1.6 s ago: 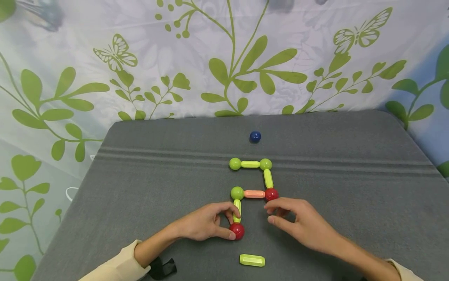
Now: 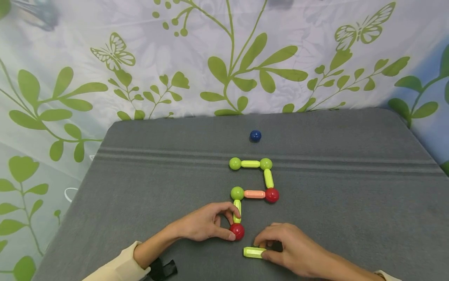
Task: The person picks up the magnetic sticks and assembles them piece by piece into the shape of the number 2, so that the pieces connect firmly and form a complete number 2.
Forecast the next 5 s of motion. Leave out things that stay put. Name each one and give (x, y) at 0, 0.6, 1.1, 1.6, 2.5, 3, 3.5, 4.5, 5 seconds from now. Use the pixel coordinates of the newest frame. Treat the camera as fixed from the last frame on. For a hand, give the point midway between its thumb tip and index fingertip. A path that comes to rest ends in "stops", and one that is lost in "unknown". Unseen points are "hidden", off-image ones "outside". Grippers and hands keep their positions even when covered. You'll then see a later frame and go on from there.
yellow-green magnetic stick: (255, 253) (258, 232) stops
right hand: (260, 255) (262, 233) (261, 233) (261, 233) (264, 225) (271, 164) (265, 135) (258, 133) (258, 133)

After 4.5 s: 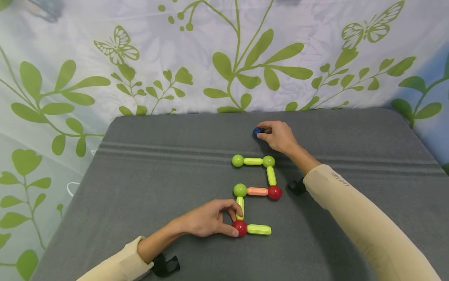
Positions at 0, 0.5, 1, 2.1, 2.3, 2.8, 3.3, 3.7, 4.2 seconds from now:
blue magnetic ball: (258, 133) (259, 132) (260, 133) (273, 180) (274, 189) (276, 199) (280, 216) (280, 232) hidden
right hand: (262, 131) (261, 131) (263, 132) (275, 183) (275, 191) (277, 200) (281, 217) (283, 234) unknown

